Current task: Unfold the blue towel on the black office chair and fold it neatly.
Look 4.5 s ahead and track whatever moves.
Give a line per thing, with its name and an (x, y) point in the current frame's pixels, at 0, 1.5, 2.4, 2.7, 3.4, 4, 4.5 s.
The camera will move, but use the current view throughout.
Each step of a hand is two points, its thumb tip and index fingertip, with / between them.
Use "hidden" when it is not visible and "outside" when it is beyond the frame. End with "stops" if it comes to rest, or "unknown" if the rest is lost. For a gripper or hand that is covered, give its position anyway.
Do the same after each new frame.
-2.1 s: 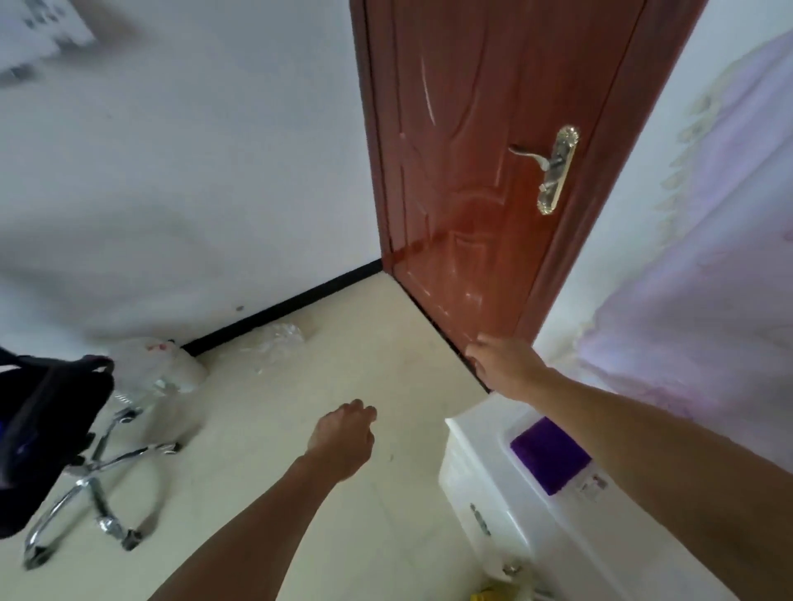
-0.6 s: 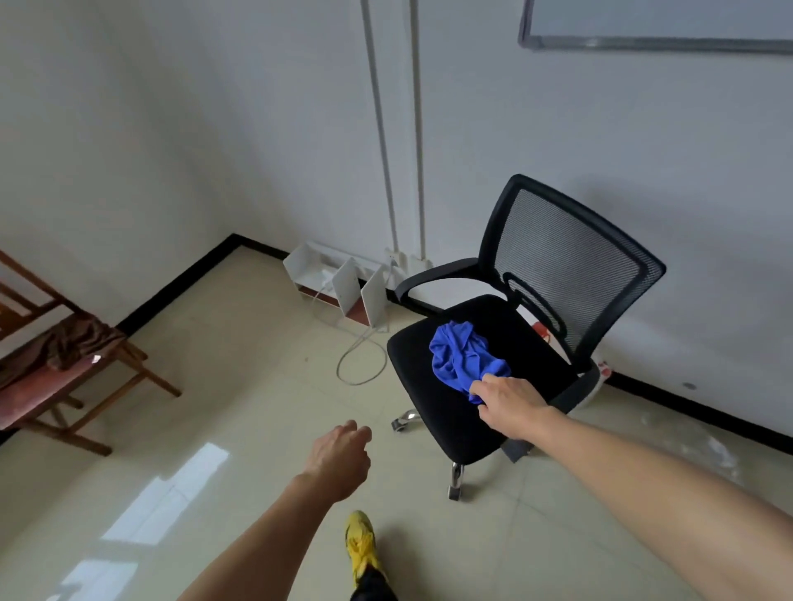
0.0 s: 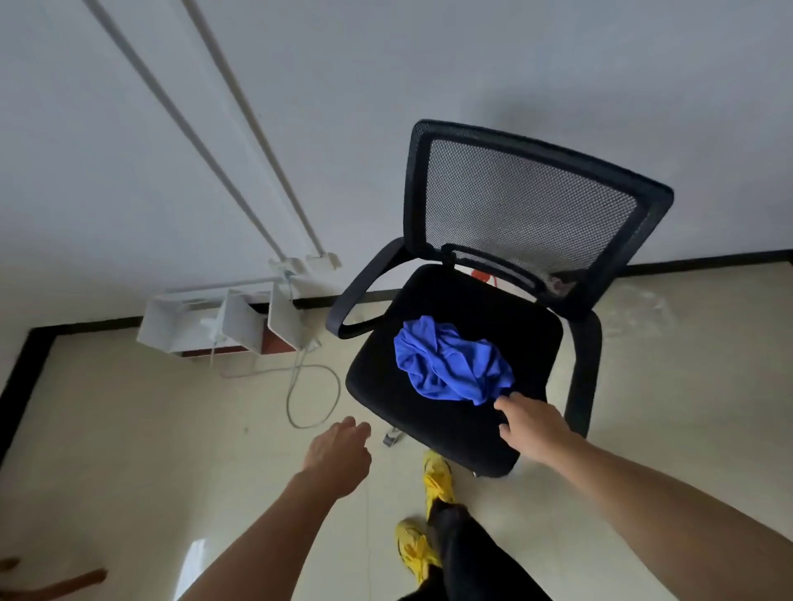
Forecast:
blue towel: (451, 362) (447, 351) (435, 374) (426, 368) (446, 351) (444, 357) (456, 365)
left hand: (364, 442)/(369, 425) (414, 307)/(415, 312) (422, 340)/(413, 339) (413, 316)/(410, 332) (416, 303)/(411, 298) (412, 354)/(403, 355) (405, 368)/(405, 373)
right hand: (499, 420)/(497, 403) (496, 369)/(507, 383) (481, 344)/(479, 345) (440, 364)/(446, 367) (515, 316)/(529, 313) (464, 349)/(462, 356) (517, 372)/(525, 377)

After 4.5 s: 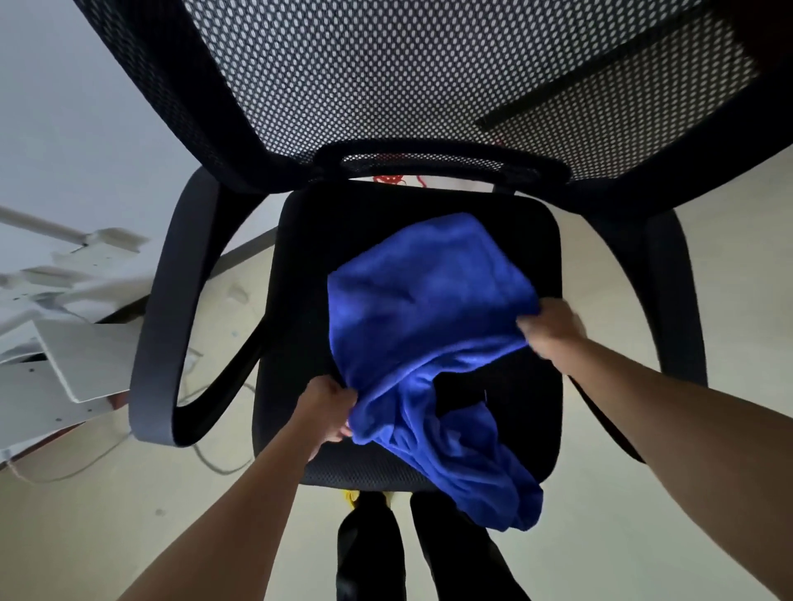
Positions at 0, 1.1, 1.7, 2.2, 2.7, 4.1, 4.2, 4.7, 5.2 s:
blue towel: (424, 351) (420, 327) (411, 331) (419, 321) (415, 314) (415, 345) (416, 346) stops
left hand: (346, 401)/(350, 409) (325, 236)/(324, 202) (343, 302)/(314, 297) (407, 243)/(408, 215) (341, 218)/(314, 188) (306, 406)/(293, 393) (304, 405)/(288, 386) (354, 359)/(347, 321) (298, 444)/(297, 451)
right hand: (521, 322)/(530, 320) (544, 233)/(546, 227) (414, 240)/(431, 207) (445, 273)/(469, 235) (440, 276)/(458, 237) (502, 400)/(522, 390) (516, 398)/(534, 381) (469, 362)/(482, 326) (492, 446)/(511, 447)

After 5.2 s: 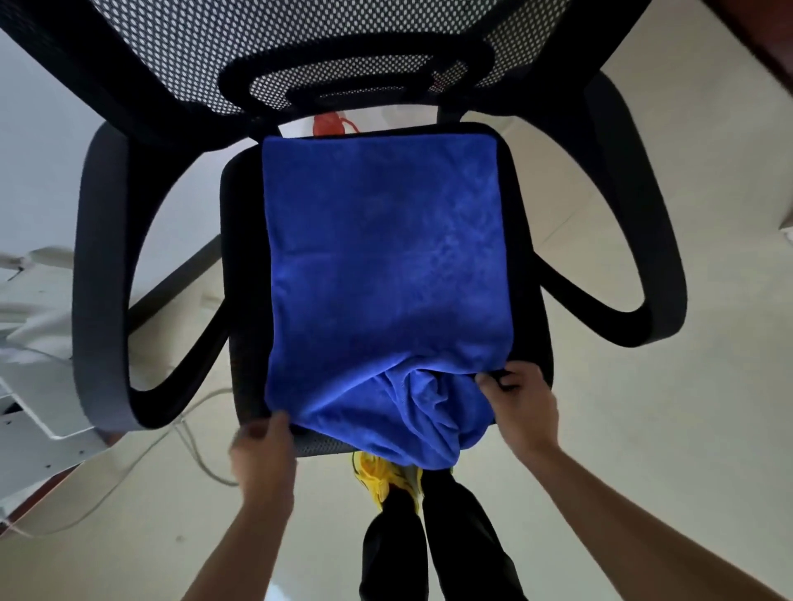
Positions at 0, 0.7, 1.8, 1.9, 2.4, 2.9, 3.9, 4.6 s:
blue towel: (390, 291) (389, 318) (433, 485) (435, 490) (431, 498) (432, 506) (444, 464) (405, 330)
left hand: (284, 415)/(286, 425) (325, 452)/(319, 449) outside outside outside outside outside (190, 270)/(203, 264)
right hand: (484, 374)/(503, 371) (561, 459)/(560, 472) outside outside outside outside outside/(630, 600) (580, 203)/(569, 221)

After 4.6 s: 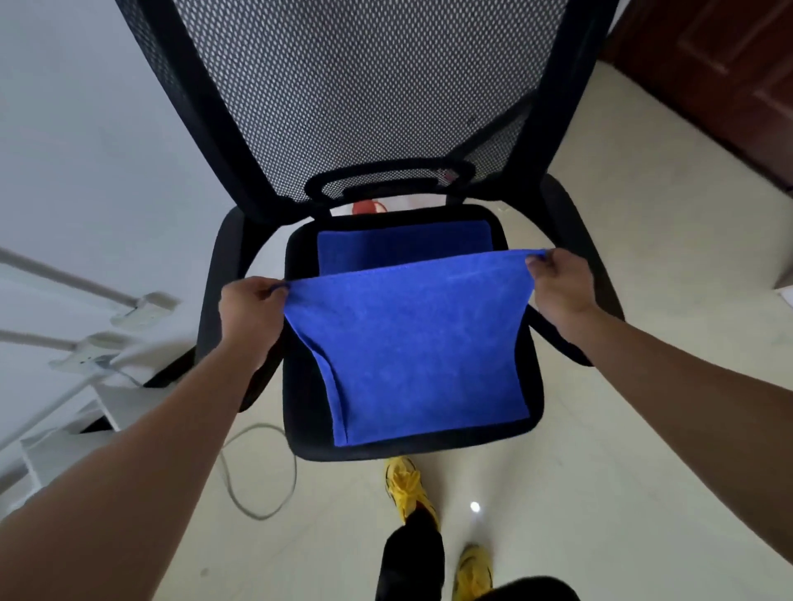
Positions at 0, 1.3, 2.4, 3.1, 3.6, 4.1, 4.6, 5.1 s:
blue towel: (415, 337) (412, 310) (413, 309) (413, 320) (410, 330) stops
left hand: (280, 292)/(289, 288) (350, 309)/(345, 304) (327, 397)/(333, 389) (324, 425)/(319, 419) (317, 437)/(309, 422) (373, 379)/(365, 357) (351, 393)/(330, 374) (328, 317)/(316, 315)
right hand: (531, 254)/(528, 267) (452, 303)/(447, 283) (514, 384)/(521, 393) (516, 397)/(522, 398) (517, 409)/(521, 402) (420, 367)/(418, 345) (488, 372)/(496, 345) (433, 351)/(440, 322)

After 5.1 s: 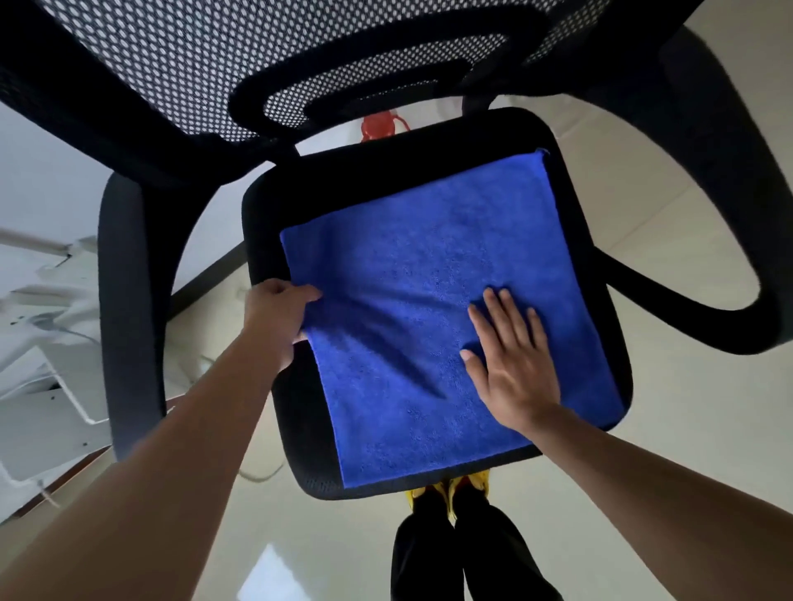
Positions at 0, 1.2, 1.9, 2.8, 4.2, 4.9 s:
blue towel: (444, 320) (463, 308) (436, 310) (465, 385) (457, 331) (456, 329)
left hand: (319, 293)/(300, 294) (330, 248)/(300, 218) (358, 424)/(328, 402) (407, 572)/(406, 580) (307, 303)/(289, 294) (383, 332)/(341, 303)
right hand: (467, 348)/(479, 306) (479, 124)/(490, 121) (515, 281)/(527, 244) (637, 426)/(657, 442) (548, 226)/(551, 201) (532, 270)/(545, 227)

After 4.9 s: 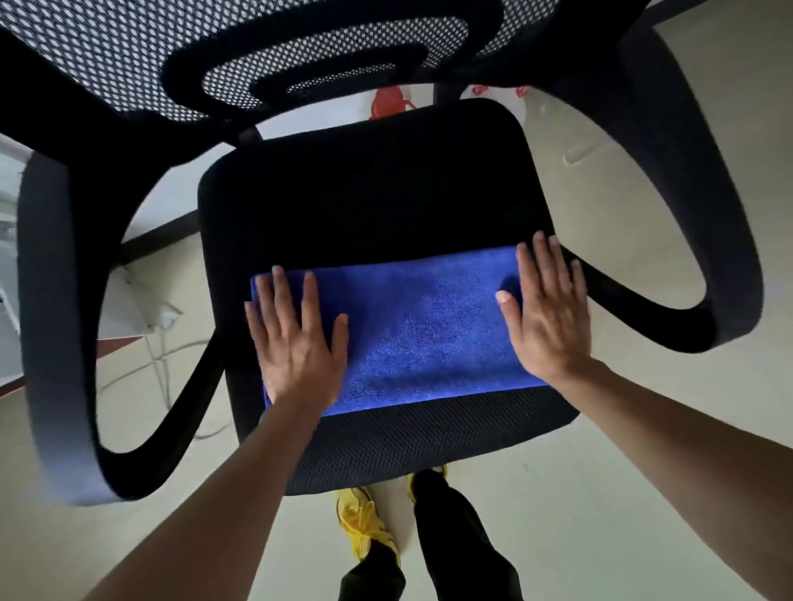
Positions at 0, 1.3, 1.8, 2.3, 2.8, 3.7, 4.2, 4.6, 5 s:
blue towel: (415, 330) (408, 332) (438, 327) (368, 342) (358, 340) (361, 342) (365, 341) (366, 344) (359, 329)
left hand: (341, 317)/(306, 278) (305, 385)/(295, 349) (335, 392)/(327, 355) (270, 408)/(257, 369) (269, 425)/(251, 388) (324, 338)/(298, 289) (323, 392)/(306, 398) (328, 388)/(316, 403) (300, 358)/(302, 369)
right hand: (503, 288)/(526, 247) (503, 308)/(523, 309) (544, 300)/(553, 301) (371, 334)/(390, 315) (279, 357)/(309, 331) (377, 333)/(399, 275) (425, 365)/(454, 360) (420, 381)/(427, 384) (422, 336)/(433, 347)

